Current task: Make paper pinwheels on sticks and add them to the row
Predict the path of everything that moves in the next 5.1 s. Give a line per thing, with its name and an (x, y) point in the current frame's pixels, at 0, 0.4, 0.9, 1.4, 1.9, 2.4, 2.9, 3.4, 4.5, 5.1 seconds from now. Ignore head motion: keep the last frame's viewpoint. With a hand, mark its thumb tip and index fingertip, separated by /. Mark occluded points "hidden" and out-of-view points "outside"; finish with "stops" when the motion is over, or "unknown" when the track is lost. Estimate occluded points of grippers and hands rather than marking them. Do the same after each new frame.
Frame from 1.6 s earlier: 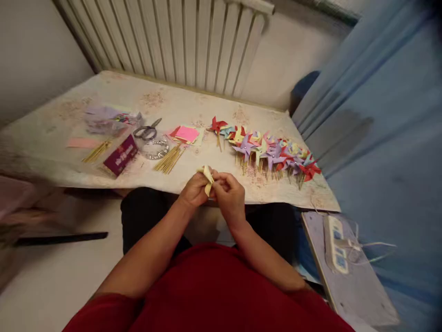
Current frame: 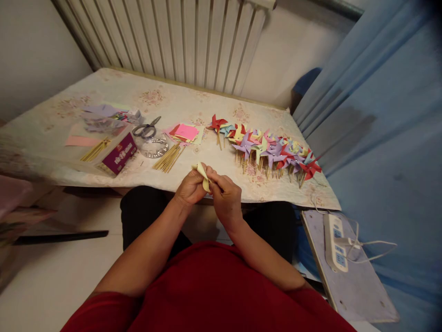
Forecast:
right hand: (214, 183)/(204, 173) (212, 184)/(204, 178) (208, 187)/(204, 184) (207, 187)/(203, 172) (207, 187)/(203, 172) (209, 187)/(202, 172) (209, 188)/(204, 170) (209, 188)/(209, 176) (209, 187)/(211, 177) (212, 187)/(212, 178)

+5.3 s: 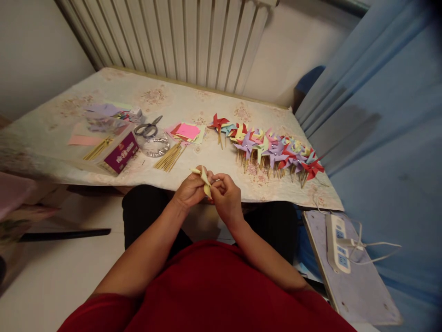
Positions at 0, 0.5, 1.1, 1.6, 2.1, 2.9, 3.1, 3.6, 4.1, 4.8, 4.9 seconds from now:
pale yellow paper pinwheel on a stick: (204, 178) (197, 179) (195, 180) (195, 179) (195, 180) (197, 180) (197, 181) (199, 180) (206, 174) (207, 169) (207, 168)
left hand: (209, 180)/(203, 178) (205, 176)/(198, 178) (201, 175)/(194, 180) (202, 176)/(195, 180) (202, 176)/(194, 180) (204, 179)/(196, 180) (204, 179)/(196, 180) (204, 180)/(198, 179) (207, 171)/(206, 171) (196, 162)/(203, 166) (192, 162)/(203, 168)
right hand: (211, 187)/(212, 181) (207, 190)/(201, 180) (209, 189)/(197, 181) (210, 188)/(197, 182) (208, 188)/(196, 182) (209, 189)/(198, 180) (210, 189)/(198, 181) (209, 190)/(202, 183) (210, 189)/(211, 186) (215, 193)/(215, 194) (215, 192)/(216, 193)

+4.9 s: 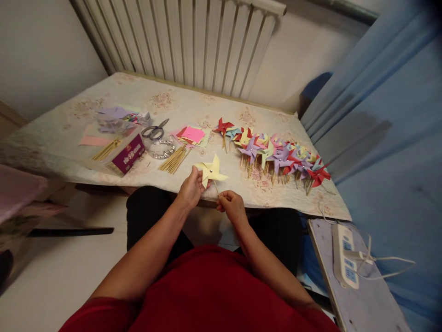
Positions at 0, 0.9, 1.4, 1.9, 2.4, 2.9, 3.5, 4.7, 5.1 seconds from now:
pale yellow paper pinwheel on a stick: (211, 172) (219, 166) (218, 165) (224, 167) (225, 168) (227, 169) (225, 175) stops
left hand: (197, 165)/(208, 172) (222, 189)/(218, 190) (220, 188)/(217, 192) (224, 191)/(221, 196) (226, 194)/(222, 199) (227, 194)/(222, 200) (226, 196)/(222, 199) (225, 201)/(223, 204) (226, 200)/(223, 203)
right hand: (219, 196)/(219, 197) (221, 195)/(221, 201) (219, 197)/(218, 199) (239, 178)/(233, 172) (231, 178)/(226, 175) (232, 178)/(230, 180) (232, 178)/(229, 177) (236, 177)/(231, 181) (241, 177)/(237, 180)

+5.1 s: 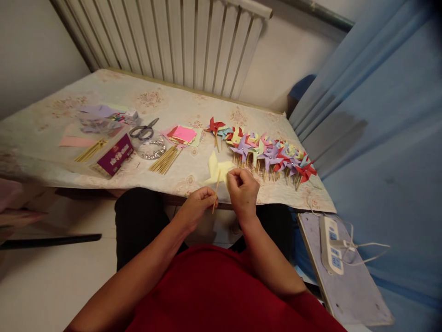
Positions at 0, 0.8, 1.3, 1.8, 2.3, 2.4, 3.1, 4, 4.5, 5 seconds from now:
pale yellow paper pinwheel on a stick: (219, 171) (223, 172) (224, 173) (223, 173) (224, 172) (225, 173) (227, 176) (222, 178) (217, 180) (215, 181)
left hand: (219, 198)/(215, 201) (223, 195)/(218, 200) (224, 196)/(219, 200) (223, 196)/(219, 200) (223, 197)/(219, 201) (224, 198)/(220, 202) (228, 201)/(224, 204) (218, 194)/(216, 187) (218, 182)/(219, 180) (219, 183)/(218, 179)
right hand: (233, 175)/(229, 178) (236, 177)/(237, 178) (239, 179)/(240, 179) (247, 180)/(248, 179) (298, 209)/(297, 208) (304, 217)/(301, 216) (246, 208)/(244, 208) (222, 209)/(222, 212) (219, 212)/(221, 215) (218, 213)/(219, 216)

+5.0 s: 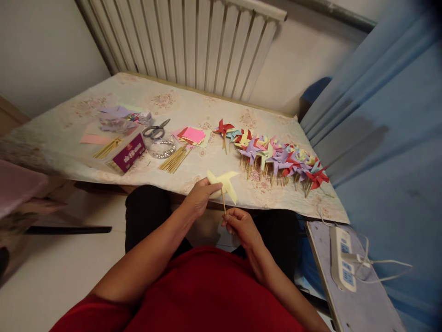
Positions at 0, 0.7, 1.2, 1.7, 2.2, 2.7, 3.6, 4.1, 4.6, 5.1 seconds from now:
pale yellow paper pinwheel on a stick: (222, 183) (221, 184) (227, 187) (225, 187) (225, 184) (225, 183) (234, 176) (227, 170) (216, 163) (201, 160)
left hand: (226, 185)/(225, 181) (224, 185)/(224, 182) (216, 186)/(214, 189) (231, 208)/(227, 209) (232, 209)/(226, 211) (231, 207)/(225, 208) (196, 178)/(197, 181) (195, 169)/(194, 172) stops
right hand: (224, 215)/(225, 217) (224, 215)/(225, 219) (228, 212)/(229, 215) (227, 211)/(229, 215) (227, 213)/(229, 216) (227, 213)/(228, 215) (233, 200)/(234, 203) (230, 190)/(230, 194) (226, 180)/(225, 182) (220, 167)/(219, 169)

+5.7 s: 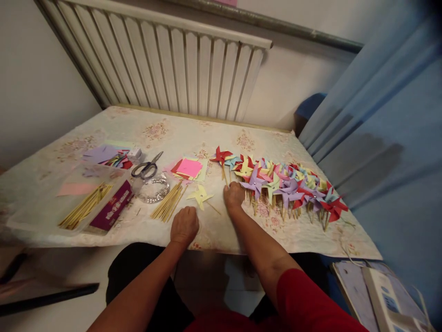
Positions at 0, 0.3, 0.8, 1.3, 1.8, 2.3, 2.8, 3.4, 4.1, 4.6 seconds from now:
right hand: (228, 186)/(231, 187) (229, 185)/(230, 187) (227, 185)/(228, 187) (222, 185)/(224, 186) (221, 185)/(222, 186) (227, 190)/(225, 192) (224, 212)/(223, 214) (221, 213)/(222, 214) (222, 212)/(222, 213) (225, 211)/(223, 212)

